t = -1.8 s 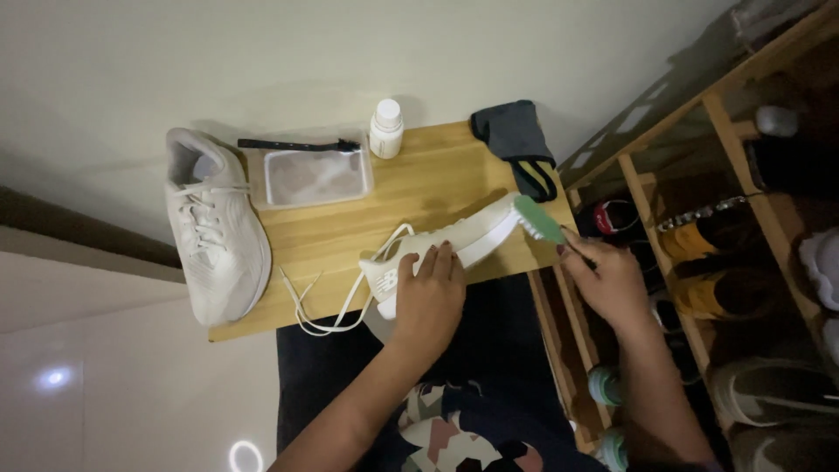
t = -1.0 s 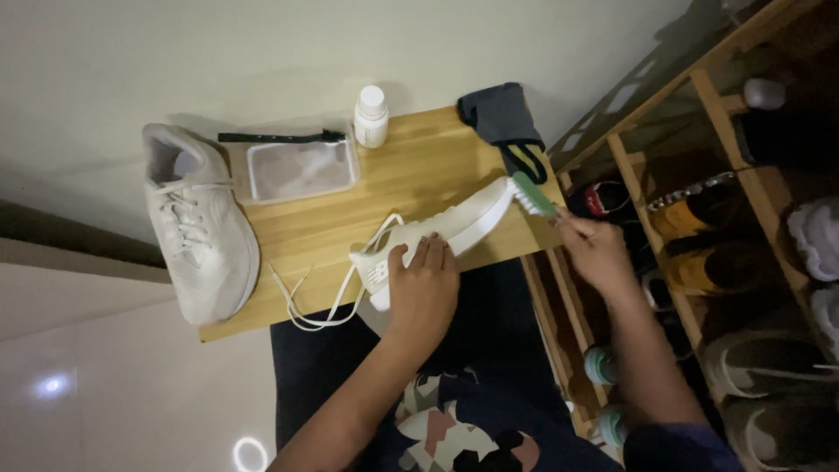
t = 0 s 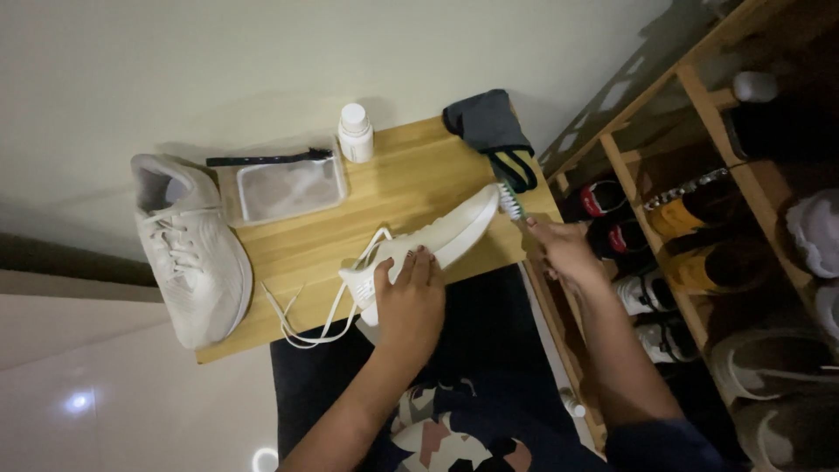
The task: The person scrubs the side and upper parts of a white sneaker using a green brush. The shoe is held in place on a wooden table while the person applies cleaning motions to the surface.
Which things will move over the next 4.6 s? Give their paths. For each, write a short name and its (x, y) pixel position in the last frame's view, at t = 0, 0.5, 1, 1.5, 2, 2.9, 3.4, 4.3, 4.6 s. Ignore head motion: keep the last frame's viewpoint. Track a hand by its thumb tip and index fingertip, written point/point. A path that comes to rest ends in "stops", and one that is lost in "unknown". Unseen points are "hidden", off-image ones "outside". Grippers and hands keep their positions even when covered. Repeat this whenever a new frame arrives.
white sneaker: (429, 240) (431, 242) (434, 240) (432, 238) (427, 235) (400, 218) (411, 232) stops
green scrub brush: (514, 207) (511, 217) (514, 206) (516, 209) (495, 218) (536, 215) (525, 214) (503, 195) (510, 186)
left hand: (426, 273)/(434, 260) (429, 275)/(437, 259) (426, 273)/(436, 260) (429, 272)/(437, 259) (433, 271)/(444, 250) (430, 234)/(435, 227) (449, 253)/(449, 248) (430, 233)/(427, 218) (435, 240)/(427, 225)
right hand: (532, 226)/(530, 230) (526, 228)/(521, 232) (533, 223)/(523, 222) (534, 235)/(523, 234) (519, 245)/(511, 241) (549, 239)/(550, 228) (537, 240)/(539, 227) (514, 218)/(515, 211) (523, 213)/(524, 202)

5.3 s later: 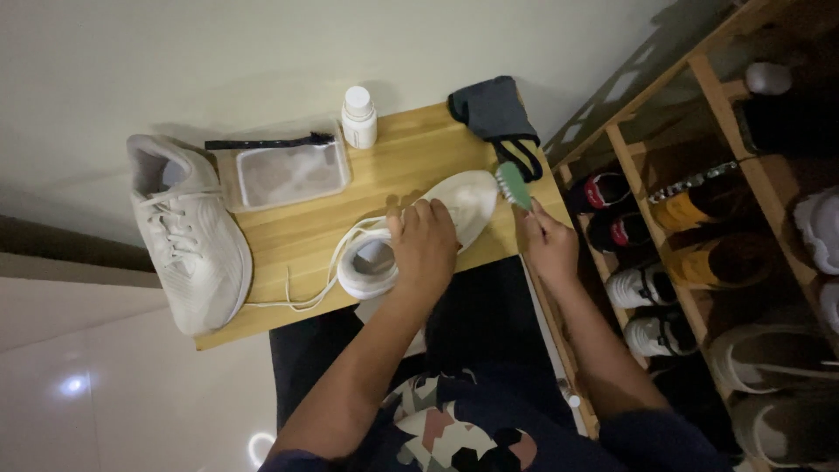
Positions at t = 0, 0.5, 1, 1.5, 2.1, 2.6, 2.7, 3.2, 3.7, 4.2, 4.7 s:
green scrub brush: (516, 191) (522, 196) (517, 202) (510, 178) (512, 169) (518, 181) (507, 190) (508, 191) (505, 200) (507, 201) (514, 194)
right hand: (530, 217)/(532, 198) (537, 222)/(538, 207) (530, 226)/(527, 212) (522, 204)/(518, 194) (528, 193)/(524, 184) (532, 208)/(531, 190) (522, 218)/(524, 200) (524, 223)/(519, 207) (520, 223)/(521, 207) (520, 231)/(521, 211) (527, 225)/(530, 205)

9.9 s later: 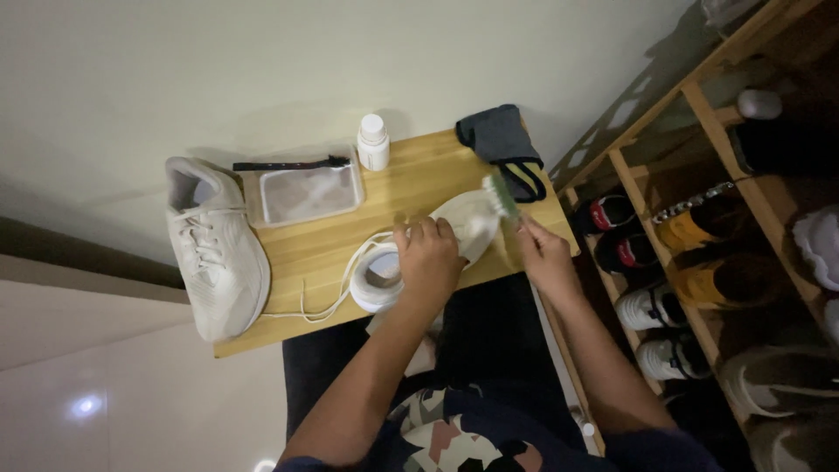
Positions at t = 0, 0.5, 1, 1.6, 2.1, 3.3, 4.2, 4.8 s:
right hand: (519, 230)/(520, 216) (527, 242)/(529, 225) (528, 230)/(530, 219) (524, 226)/(519, 213) (517, 226)/(518, 214) (534, 220)/(534, 207) (534, 227)/(533, 216) (530, 228)/(529, 213)

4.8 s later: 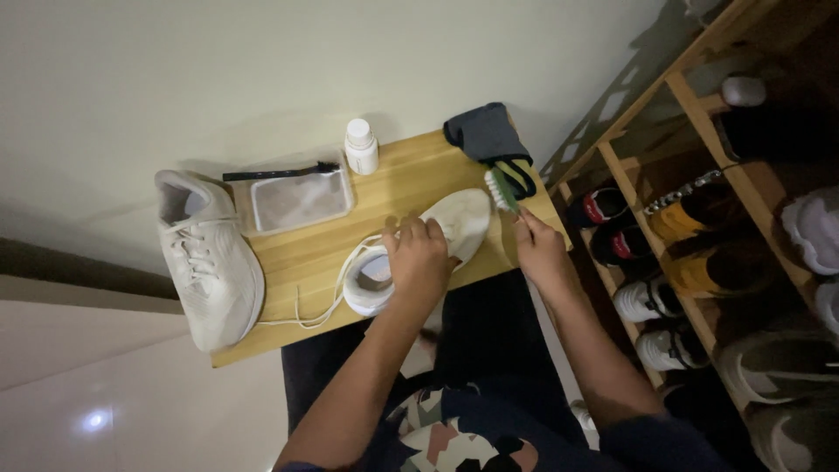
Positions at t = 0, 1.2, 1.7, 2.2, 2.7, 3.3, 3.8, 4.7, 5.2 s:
green scrub brush: (506, 195) (495, 199) (487, 203) (489, 207) (489, 209) (505, 200) stops
right hand: (519, 226)/(519, 211) (516, 227)/(508, 221) (512, 229)/(505, 223) (510, 232)/(507, 218) (510, 232)/(509, 218) (520, 223)/(521, 212) stops

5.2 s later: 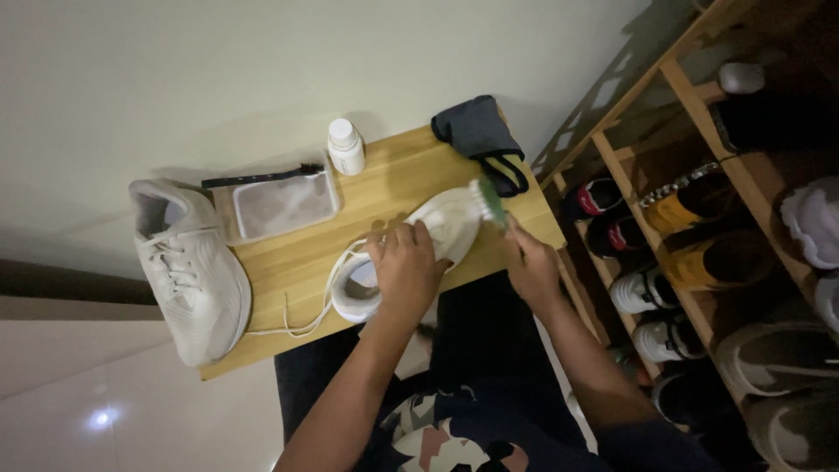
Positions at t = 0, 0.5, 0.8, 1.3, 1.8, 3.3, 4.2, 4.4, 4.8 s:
white sneaker: (405, 246) (406, 246) (406, 246) (394, 263) (397, 261) (393, 278) stops
green scrub brush: (492, 206) (496, 205) (483, 209) (486, 211) (469, 222) (480, 219) (484, 218) (442, 244) (460, 234)
left hand: (443, 263)/(417, 222) (443, 263)/(416, 224) (442, 263)/(417, 223) (367, 266)/(370, 237) (366, 260)/(369, 250) (385, 304)/(389, 312) (385, 303)/(389, 321) stops
right hand: (509, 238)/(508, 215) (513, 238)/(516, 216) (499, 244)/(495, 230) (504, 239)/(504, 219) (489, 252)/(485, 237) (488, 253)/(494, 235) (493, 258)/(516, 270) (460, 272)/(465, 254) (470, 267)/(483, 266)

